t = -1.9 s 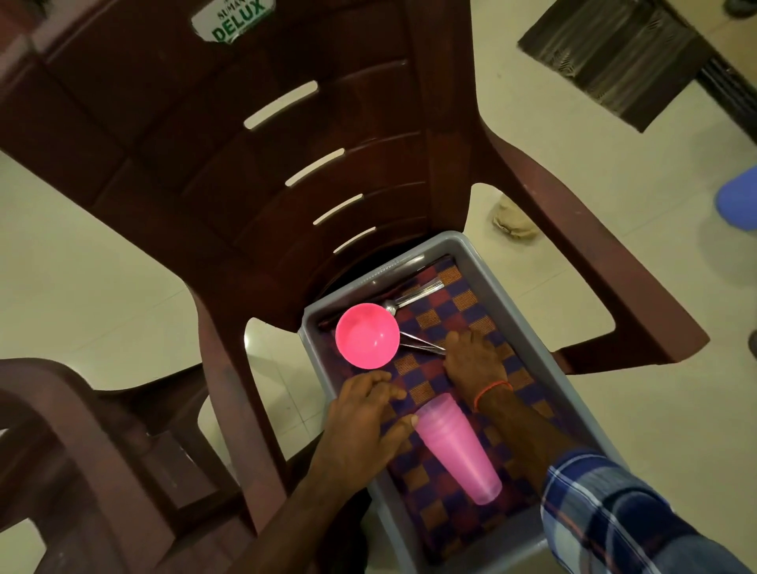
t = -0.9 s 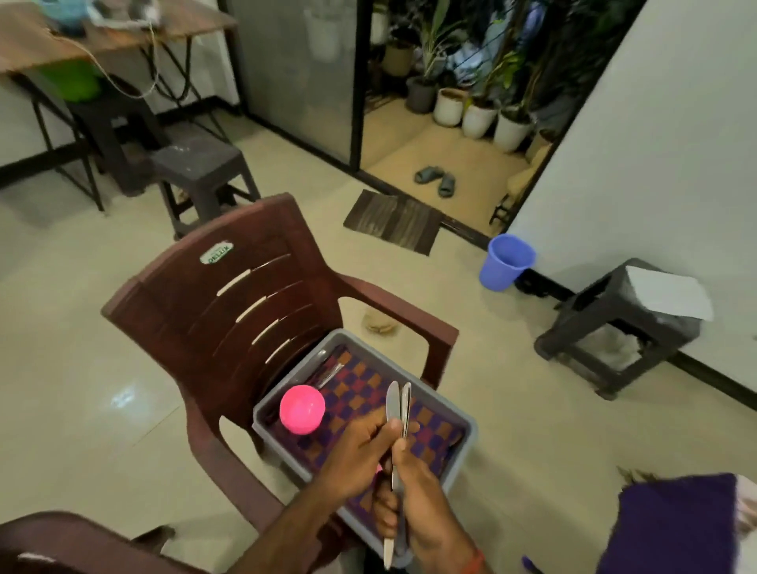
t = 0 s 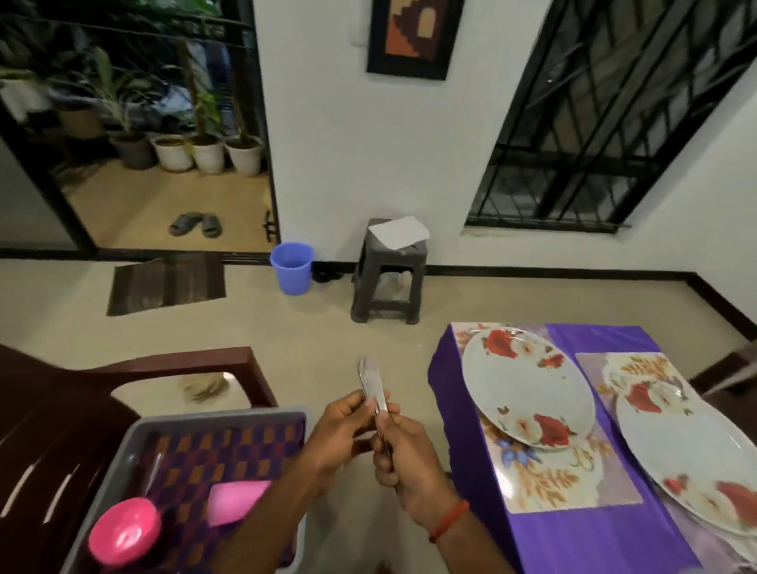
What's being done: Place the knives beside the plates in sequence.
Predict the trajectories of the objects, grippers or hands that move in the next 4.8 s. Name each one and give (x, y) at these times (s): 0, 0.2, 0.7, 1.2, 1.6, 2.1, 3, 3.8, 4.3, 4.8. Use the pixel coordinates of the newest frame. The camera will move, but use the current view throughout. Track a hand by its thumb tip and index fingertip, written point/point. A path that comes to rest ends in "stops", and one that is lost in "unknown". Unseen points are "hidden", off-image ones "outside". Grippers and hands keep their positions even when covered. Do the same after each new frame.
bunch of steel table knives: (378, 408) (414, 408) (466, 390) (486, 391) (514, 366) (516, 376) (518, 399) (508, 342) (454, 259) (447, 240)
steel table knife: hidden hidden hidden (554, 397) (566, 438) (559, 475) (562, 490) (580, 432) hidden hidden
left hand: (371, 400)/(390, 400) (412, 394)/(427, 396) (471, 373)/(482, 379) (496, 373)/(500, 379) (525, 352)/(529, 359) (535, 368)/(535, 376) (540, 392)/(537, 398) (520, 334)/(526, 339) (466, 251)/(467, 260) (457, 233)/(457, 241)
right hand: (381, 414)/(363, 419) (415, 401)/(397, 405) (469, 378)/(457, 392) (541, 408)/(536, 412) (560, 455)/(558, 454) (560, 486)/(585, 480) (553, 497)/(575, 496) (544, 340)/(551, 339) (474, 255)/(466, 259) (482, 238)/(473, 239)

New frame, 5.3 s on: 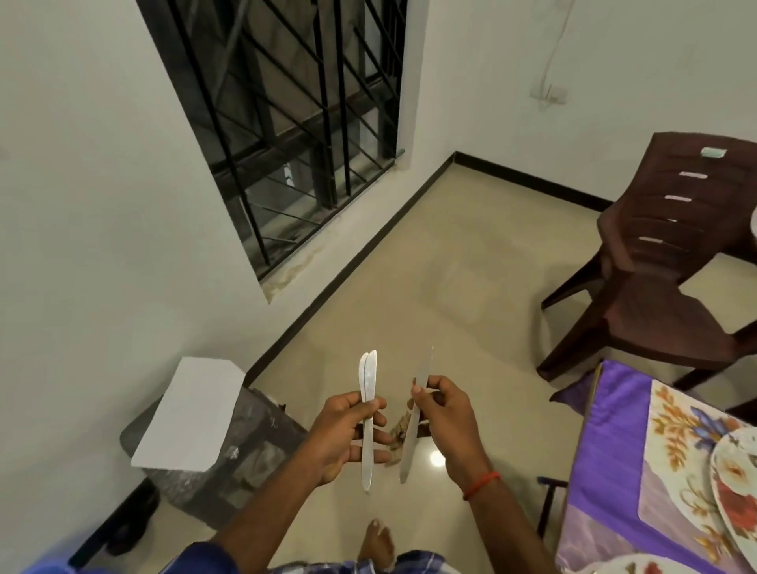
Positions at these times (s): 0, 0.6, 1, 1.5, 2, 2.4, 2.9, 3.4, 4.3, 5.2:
bunch of steel table knives: (368, 420) (419, 323) (445, 247) (490, 233) (574, 227) (633, 231) (703, 252) (732, 289) outside outside
steel table knife: (416, 414) (465, 330) (478, 243) (531, 229) (612, 217) (659, 221) (715, 237) (711, 321) (684, 408) (676, 411)
left hand: (377, 403)/(386, 407) (422, 312)/(433, 317) (450, 241)/(458, 246) (497, 226)/(502, 234) (583, 223)/(588, 231) (639, 231)/(642, 239) (716, 253)/(713, 258) (747, 293)/(733, 296) outside outside
right hand: (416, 387)/(412, 391) (471, 321)/(467, 322) (487, 249)/(482, 252) (544, 245)/(571, 248) (619, 242)/(662, 250) (664, 254)/(706, 267) (713, 285)/(754, 311) (696, 369)/(709, 405) (672, 450)/(662, 483) (664, 445)/(658, 482)

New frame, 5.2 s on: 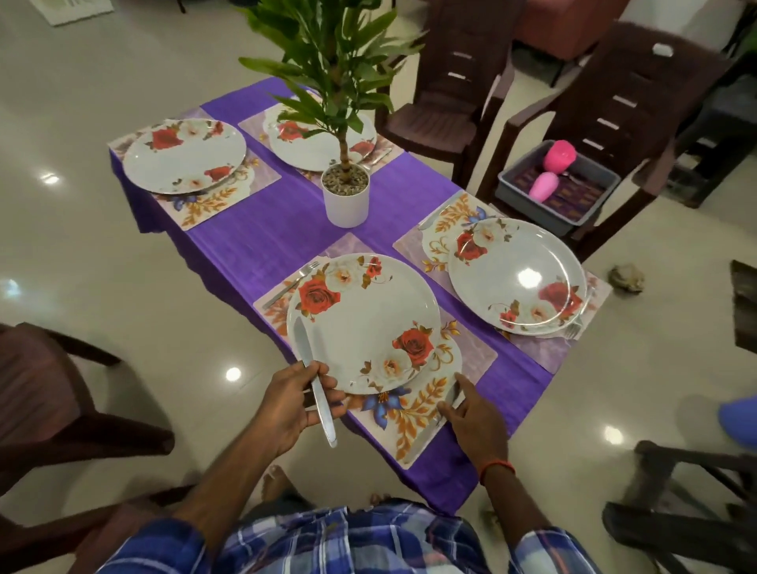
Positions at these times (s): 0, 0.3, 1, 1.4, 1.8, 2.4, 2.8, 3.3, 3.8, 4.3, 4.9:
bunch of steel table knives: (316, 381) (300, 367) (207, 331) (144, 312) hidden hidden hidden hidden hidden hidden hidden
steel table knife: (434, 421) (433, 426) (384, 397) hidden hidden hidden hidden hidden hidden hidden hidden
steel table knife: hidden hidden hidden hidden (157, 230) (211, 194) (209, 201) (208, 204) (173, 206) hidden hidden
steel table knife: hidden hidden hidden hidden (107, 262) (98, 224) (92, 208) (56, 178) (28, 164) outside outside
left hand: (316, 366)/(329, 375) (303, 351)/(316, 362) (206, 316)/(222, 319) (144, 293)/(160, 294) (112, 242)/(126, 249) (99, 207)/(112, 212) (92, 192)/(106, 198) (55, 163)/(71, 170) (26, 150)/(42, 155) outside/(11, 79) outside
right hand: (440, 399)/(459, 374) (441, 409)/(462, 382) (275, 319)/(272, 308) (154, 285)/(147, 289) (180, 219)/(180, 219) (223, 194)/(243, 182) (224, 198)/(241, 190) (216, 209)/(239, 193) (176, 160)/(199, 155) (2, 58)/(10, 63) outside

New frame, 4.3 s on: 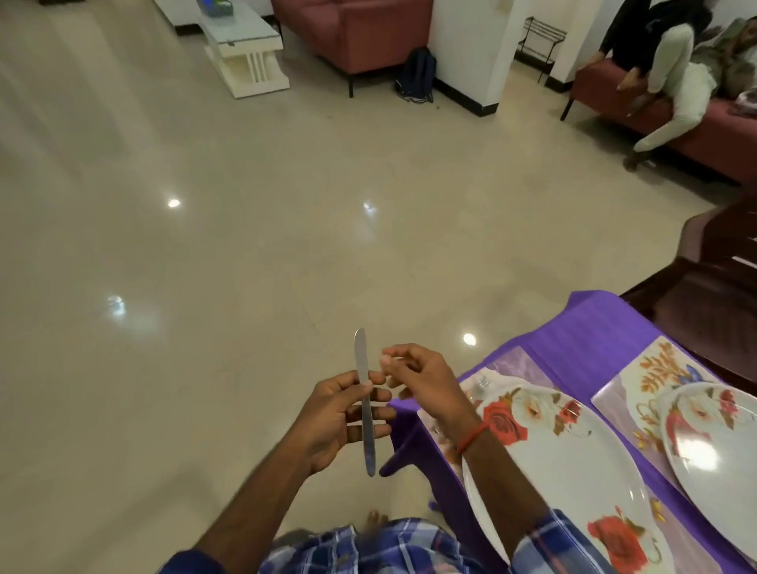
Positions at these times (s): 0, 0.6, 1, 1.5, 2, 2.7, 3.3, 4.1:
steel table knife: (365, 402) (314, 252) (342, 214) (420, 168) (469, 158) (537, 139) (628, 174) (715, 230)
left hand: (366, 384)/(381, 383) (319, 255)/(323, 265) (337, 229)/(341, 233) (407, 176)/(409, 181) (459, 166)/(458, 171) (528, 155)/(524, 161) (609, 186)/(606, 192) (699, 249)/(695, 254)
right hand: (383, 358)/(383, 354) (339, 243)/(343, 244) (369, 222)/(375, 216) (445, 184)/(451, 184) (490, 183)/(493, 184) (554, 176)/(564, 181) (638, 222)/(644, 224) (703, 263)/(700, 276)

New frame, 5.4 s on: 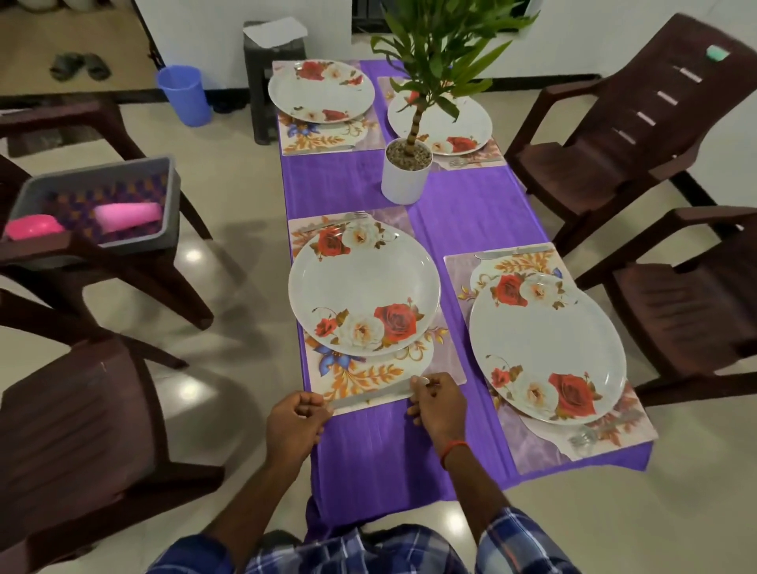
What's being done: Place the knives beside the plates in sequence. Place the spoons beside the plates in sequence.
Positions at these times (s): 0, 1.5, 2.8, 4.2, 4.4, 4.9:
steel table knife: (373, 399) (337, 404) hidden hidden hidden hidden
bunch of steel spoons: hidden hidden hidden outside outside (47, 213)
left hand: (331, 407)/(320, 406) (198, 373)/(191, 332) (72, 198)/(78, 202) outside (1, 169)/(1, 185) (13, 192)/(5, 206)
right hand: (418, 376)/(422, 381) (231, 357)/(241, 338) (92, 208)/(103, 189) (33, 169)/(33, 165) (36, 185)/(40, 183) (67, 220)/(60, 223)

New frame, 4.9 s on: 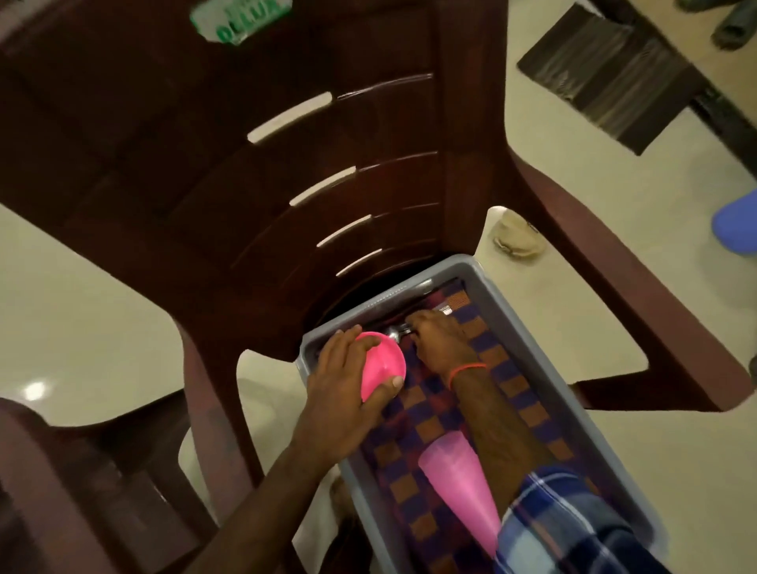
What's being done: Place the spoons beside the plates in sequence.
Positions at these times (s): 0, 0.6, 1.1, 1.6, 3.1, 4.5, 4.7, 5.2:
bunch of steel spoons: (416, 323) (436, 348) (557, 529) hidden hidden hidden hidden hidden
left hand: (397, 377)/(378, 336) (400, 386)/(384, 341) (519, 531)/(471, 562) unknown
right hand: (421, 345)/(413, 332) (459, 357)/(454, 348) (553, 537)/(540, 495) unknown

